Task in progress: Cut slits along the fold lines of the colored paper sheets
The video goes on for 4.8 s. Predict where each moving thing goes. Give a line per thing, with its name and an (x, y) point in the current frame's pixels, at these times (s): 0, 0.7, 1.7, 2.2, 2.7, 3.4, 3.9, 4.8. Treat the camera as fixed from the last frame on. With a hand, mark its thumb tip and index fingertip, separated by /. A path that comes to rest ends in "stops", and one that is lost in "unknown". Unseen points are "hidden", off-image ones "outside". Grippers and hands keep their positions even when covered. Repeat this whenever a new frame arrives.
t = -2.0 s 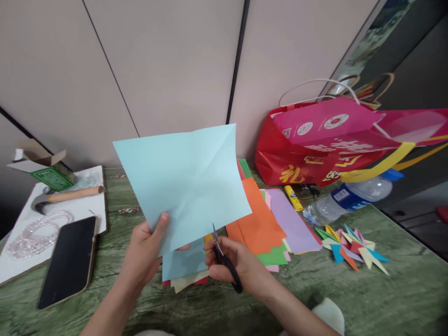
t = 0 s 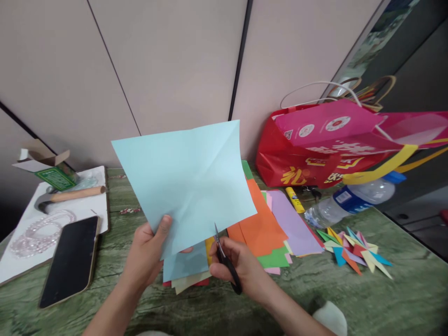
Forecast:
light blue paper sheet: (192, 183) (191, 182) (199, 189) (199, 189) (199, 189) (199, 189) (204, 193) (204, 192)
left hand: (175, 216)/(176, 224) (173, 217)/(175, 224) (179, 222)/(182, 235) (179, 221)/(182, 236) (179, 221)/(183, 234) (180, 221)/(184, 231) (182, 224)/(184, 237) (183, 224)/(187, 239)

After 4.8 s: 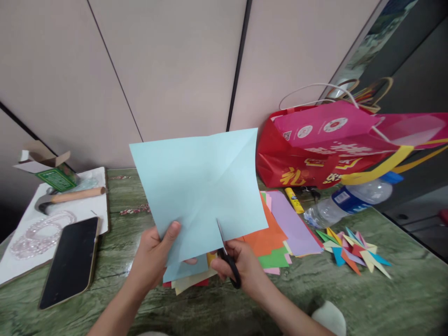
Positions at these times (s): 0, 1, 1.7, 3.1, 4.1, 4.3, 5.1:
light blue paper sheet: (204, 192) (194, 201) (191, 201) (200, 212) (199, 210) (199, 210) (208, 215)
left hand: (183, 224)/(187, 239) (174, 219)/(174, 219) (176, 219)/(173, 220) (183, 228)/(182, 235) (182, 229)/(182, 228) (182, 228)/(181, 230) (186, 232)/(185, 237)
right hand: (208, 263)/(217, 260) (219, 288)/(217, 266) (227, 283)/(208, 238) (209, 273)/(201, 249) (205, 275)/(212, 259) (206, 271)/(212, 260) (207, 273)/(211, 247)

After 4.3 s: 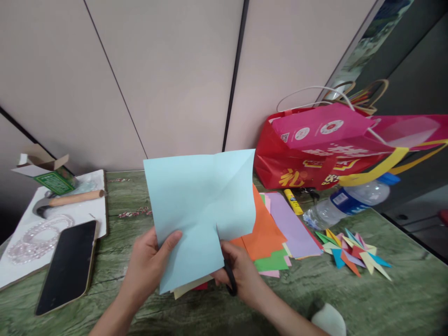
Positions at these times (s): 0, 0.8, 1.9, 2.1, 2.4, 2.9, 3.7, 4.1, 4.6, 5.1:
light blue paper sheet: (197, 213) (206, 218) (206, 217) (206, 218) (205, 217) (210, 223) (210, 223) (209, 223) (203, 227) (204, 238)
left hand: (180, 232)/(180, 234) (184, 235)/(183, 241) (185, 237)/(187, 240) (185, 238)/(185, 240) (186, 237)/(186, 240) (191, 240)/(189, 248) (192, 239)/(190, 246) (192, 240)/(190, 246) (183, 235)/(184, 226) (189, 239)/(188, 243)
right hand: (204, 275)/(211, 264) (205, 277)/(210, 250) (210, 270)/(213, 254) (211, 267)/(213, 255) (210, 265)/(214, 257) (210, 262)/(212, 247) (211, 261)/(214, 251) (213, 258)/(215, 252) (214, 265)/(216, 259) (208, 264)/(208, 245)

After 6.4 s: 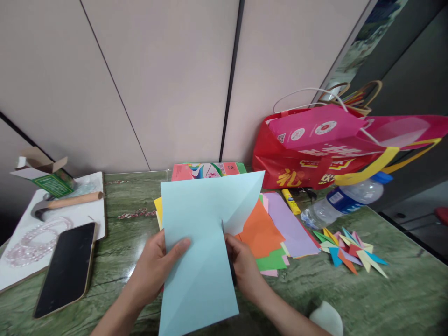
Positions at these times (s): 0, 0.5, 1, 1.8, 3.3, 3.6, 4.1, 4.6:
light blue paper sheet: (203, 240) (203, 240) (200, 244) (196, 248) stops
left hand: (191, 240)/(189, 238) (194, 238)/(191, 233) (194, 239)/(191, 234) (188, 234)/(187, 241) (187, 237)/(183, 250) (187, 236)/(184, 250) (187, 236)/(184, 249) (188, 236)/(185, 245)
right hand: (209, 260)/(209, 247) (211, 255)/(209, 246) (210, 258)/(212, 251) (202, 270)/(204, 237) (211, 253)/(204, 244) (215, 248)/(206, 246) (212, 253)/(207, 251) (205, 267)/(209, 259)

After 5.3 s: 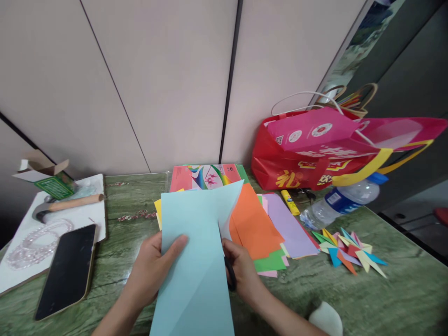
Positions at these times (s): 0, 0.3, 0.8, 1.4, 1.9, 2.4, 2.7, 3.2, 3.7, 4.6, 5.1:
light blue paper sheet: (196, 252) (196, 252) (198, 258) (200, 259) (192, 261) (161, 200) (182, 217) (179, 217) (173, 220) (181, 223) (180, 223)
black-handled scissors: (228, 264) (228, 264) (229, 264) (229, 265) (215, 287) (234, 245) (216, 270) (203, 283) (191, 277) (201, 278) (202, 279)
left hand: (188, 235)/(185, 244) (188, 238)/(186, 246) (194, 242)/(192, 250) (195, 244)/(195, 237) (192, 262)/(189, 228) (123, 220)/(127, 213) (175, 230)/(176, 217) (178, 227)/(186, 226) (178, 228)/(181, 235) (188, 236)/(187, 237) (188, 237)/(190, 241)
right hand: (205, 266)/(210, 263) (206, 264)/(210, 262) (208, 259)/(205, 237) (213, 261)/(210, 237) (209, 286)/(194, 272) (219, 242)/(221, 237) (199, 285)/(203, 264) (181, 306)/(190, 279) (165, 290)/(174, 274) (184, 292)/(184, 276) (181, 294)/(185, 277)

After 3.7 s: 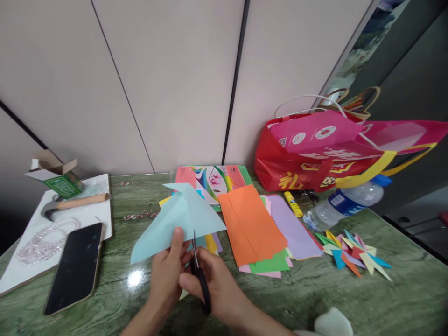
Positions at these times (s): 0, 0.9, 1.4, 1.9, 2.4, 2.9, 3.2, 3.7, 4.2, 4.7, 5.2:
light blue paper sheet: (180, 218) (187, 221) (186, 222) (187, 221) (187, 221) (187, 221) (187, 222) (187, 223) (188, 225) stops
black-handled scissors: (199, 273) (209, 275) (209, 276) (208, 276) (208, 277) (208, 276) (208, 276) (208, 275) (210, 275) (213, 272) (214, 273)
left hand: (185, 226)/(187, 233) (195, 234)/(193, 235) (195, 235)/(196, 239) (196, 235)/(196, 241) (196, 236)/(196, 242) (195, 235)/(196, 247) (194, 236)/(195, 246) (193, 237)/(195, 249) (196, 240)/(198, 247) (201, 243)/(200, 240) (202, 243)/(205, 255)
right hand: (176, 284)/(182, 270) (193, 287)/(192, 272) (190, 289)/(192, 274) (191, 290)/(192, 274) (192, 289)/(196, 277) (192, 290)/(197, 280) (192, 289)/(196, 280) (188, 292)/(197, 284) (187, 292)/(196, 274) (193, 286)/(198, 257) (191, 283)/(202, 263)

